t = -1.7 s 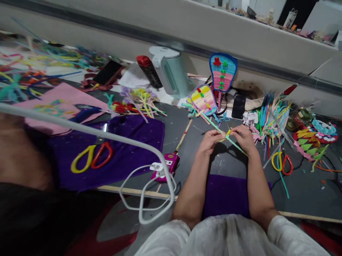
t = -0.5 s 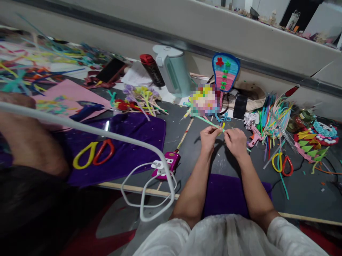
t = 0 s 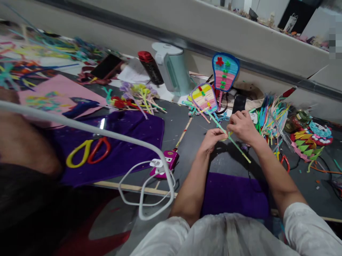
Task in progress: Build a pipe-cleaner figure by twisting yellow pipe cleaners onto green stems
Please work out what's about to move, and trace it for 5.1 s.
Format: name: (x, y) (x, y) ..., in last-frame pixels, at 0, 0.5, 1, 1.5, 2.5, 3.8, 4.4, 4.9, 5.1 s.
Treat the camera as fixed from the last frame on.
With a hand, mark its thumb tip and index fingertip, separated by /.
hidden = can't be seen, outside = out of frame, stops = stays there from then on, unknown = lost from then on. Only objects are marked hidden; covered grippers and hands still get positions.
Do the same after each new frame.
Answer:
green pipe-cleaner stem with yellow crosspieces: (227, 134) (228, 137) (229, 135) (222, 128) (224, 126) (233, 133) (233, 136) (231, 130) (231, 128)
left hand: (229, 136)/(227, 135) (228, 136)/(226, 134) (230, 134)/(228, 132) (223, 128)/(219, 127) (227, 130)/(226, 126) (231, 135)/(230, 131) (233, 139)/(233, 134) (230, 136)/(227, 132) (230, 135)/(226, 131)
right hand: (227, 128)/(229, 130) (242, 116)/(240, 116) (227, 128)/(229, 129) (227, 131)/(229, 133) (229, 134)/(226, 133) (237, 125)/(238, 126) (228, 132)/(227, 132) (230, 128)/(232, 128) (231, 127)/(233, 127)

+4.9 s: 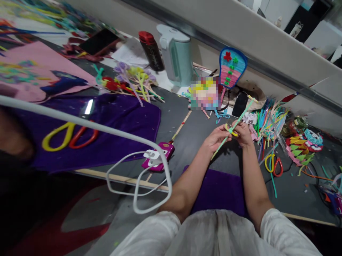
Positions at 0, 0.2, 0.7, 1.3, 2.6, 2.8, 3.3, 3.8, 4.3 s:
green pipe-cleaner stem with yellow crosspieces: (232, 129) (233, 126) (230, 121) (226, 122) (224, 120) (223, 120) (228, 127) (232, 124) (232, 125)
left hand: (231, 134)/(228, 130) (231, 133)/(227, 129) (230, 129)/(224, 126) (228, 128)/(222, 126) (226, 126)/(223, 127) (225, 126)/(221, 126) (230, 129)/(227, 129) (233, 132)/(231, 127) (233, 133)/(230, 127)
right hand: (232, 126)/(233, 127) (233, 125)/(234, 126) (230, 123)/(232, 126) (228, 125)/(230, 128) (226, 131)/(223, 129) (227, 131)/(224, 128) (229, 130)/(228, 130) stops

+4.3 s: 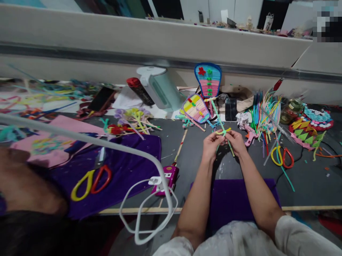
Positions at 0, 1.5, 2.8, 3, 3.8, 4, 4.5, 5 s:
green pipe-cleaner stem with yellow crosspieces: (223, 129) (215, 128) (213, 130) (212, 129) (211, 129) (218, 128) (224, 130) (225, 134)
left hand: (226, 137)/(222, 131) (220, 135)/(218, 134) (219, 137)/(215, 137) (219, 136)/(215, 136) (216, 133)/(213, 132) (220, 134)/(219, 135) (226, 138)/(224, 138) (227, 141)/(225, 138)
right hand: (224, 134)/(225, 134) (222, 135)/(219, 137) (219, 136)/(220, 136) (220, 138)/(218, 140) (218, 137)/(220, 132) (220, 136)/(221, 134) (225, 134)/(226, 135) (225, 136)/(227, 136)

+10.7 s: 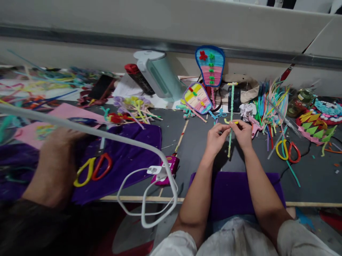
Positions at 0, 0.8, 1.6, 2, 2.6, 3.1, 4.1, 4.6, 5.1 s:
right hand: (231, 123)/(229, 124) (231, 123)/(232, 128) (223, 127)/(227, 125) (232, 124)/(230, 126) stops

